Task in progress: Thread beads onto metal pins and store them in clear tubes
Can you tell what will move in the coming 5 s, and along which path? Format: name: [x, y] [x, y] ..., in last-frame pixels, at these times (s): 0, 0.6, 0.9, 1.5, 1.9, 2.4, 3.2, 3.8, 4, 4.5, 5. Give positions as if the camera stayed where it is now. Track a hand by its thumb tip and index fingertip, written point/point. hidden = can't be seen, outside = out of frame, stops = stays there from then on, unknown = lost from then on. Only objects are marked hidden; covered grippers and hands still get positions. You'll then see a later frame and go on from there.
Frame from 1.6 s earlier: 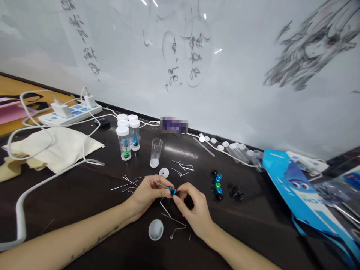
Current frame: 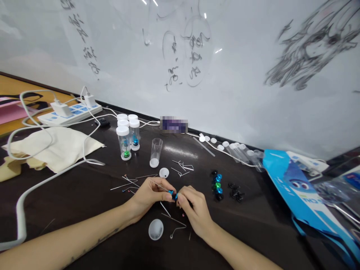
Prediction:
right hand: [179, 194]/[180, 208] [180, 192]/[179, 207] [176, 196]/[177, 196] [178, 195]/[178, 201] [177, 194]/[179, 202] [177, 194]/[178, 201] [175, 195]/[178, 194] [176, 193]/[178, 200] [175, 195]/[177, 199] [179, 192]/[179, 205] [177, 193]/[177, 201]

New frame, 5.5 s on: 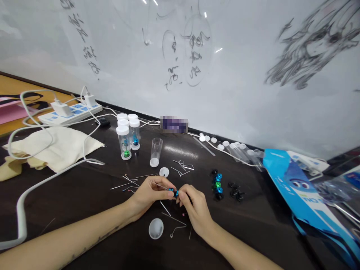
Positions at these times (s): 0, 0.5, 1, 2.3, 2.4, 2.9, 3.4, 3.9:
right hand: [180, 191]/[180, 203] [188, 187]/[179, 189] [189, 187]/[177, 193] [179, 192]/[178, 200] [177, 194]/[178, 194] [178, 194]/[178, 194] [179, 194]/[178, 194] [179, 194]/[180, 202]

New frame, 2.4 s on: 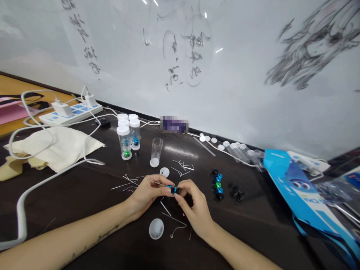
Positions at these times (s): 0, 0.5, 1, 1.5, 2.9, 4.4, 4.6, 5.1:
right hand: [178, 194]/[178, 194] [179, 195]/[178, 194] [179, 194]/[178, 194] [180, 194]/[180, 202] [181, 192]/[182, 206] [178, 192]/[179, 194] [178, 192]/[179, 196] [187, 189]/[177, 193]

